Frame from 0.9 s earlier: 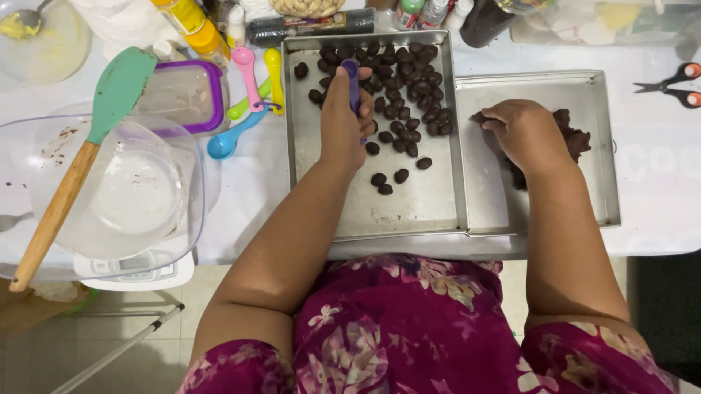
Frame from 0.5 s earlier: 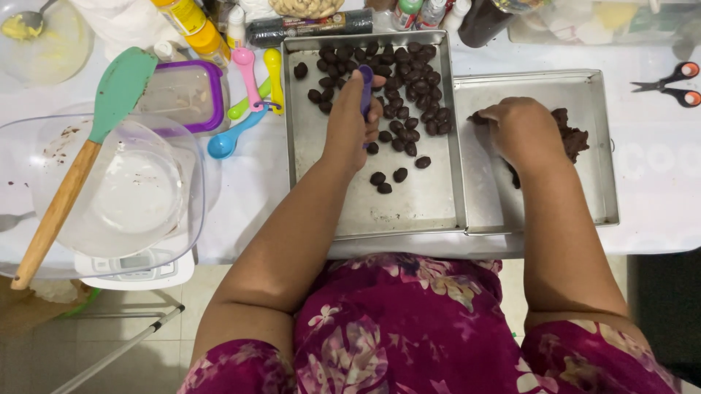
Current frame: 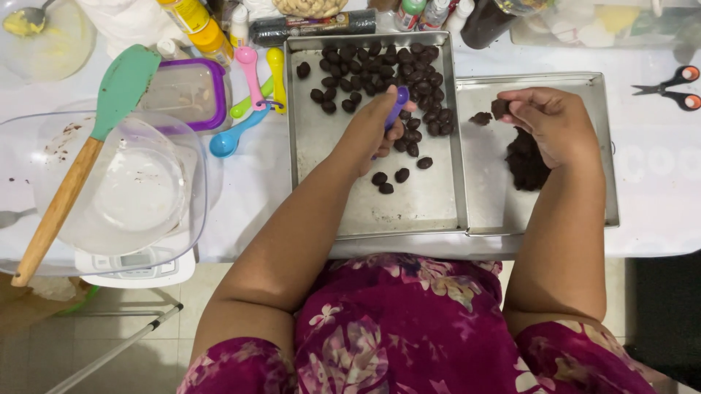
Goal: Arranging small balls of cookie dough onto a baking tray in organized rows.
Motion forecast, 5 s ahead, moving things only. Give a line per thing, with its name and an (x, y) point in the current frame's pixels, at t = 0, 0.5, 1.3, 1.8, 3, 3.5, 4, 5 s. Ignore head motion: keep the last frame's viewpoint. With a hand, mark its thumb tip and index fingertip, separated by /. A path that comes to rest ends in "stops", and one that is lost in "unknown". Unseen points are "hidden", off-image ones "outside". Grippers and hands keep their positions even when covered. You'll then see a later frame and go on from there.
small piece of chocolate dough: (501, 108) (490, 134) (502, 106) (472, 129) (554, 96) (501, 108) (488, 100) (461, 84)
right hand: (512, 104)/(503, 95) (491, 137)/(494, 123) (506, 102)/(501, 96) (474, 130)/(469, 126) (558, 94)/(558, 92) (511, 106)/(505, 109) (471, 95)/(461, 95) (469, 85)/(462, 83)

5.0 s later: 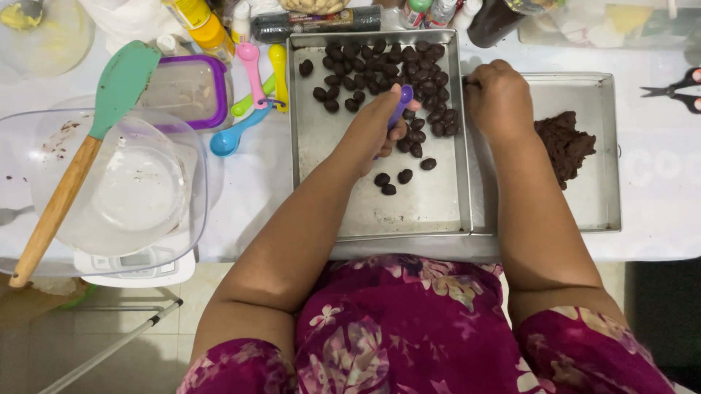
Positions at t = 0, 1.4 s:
purple measuring spoon: (402, 104) (404, 119)
small piece of chocolate dough: (468, 82) (415, 104)
right hand: (476, 84)/(469, 81) (419, 114)/(417, 87)

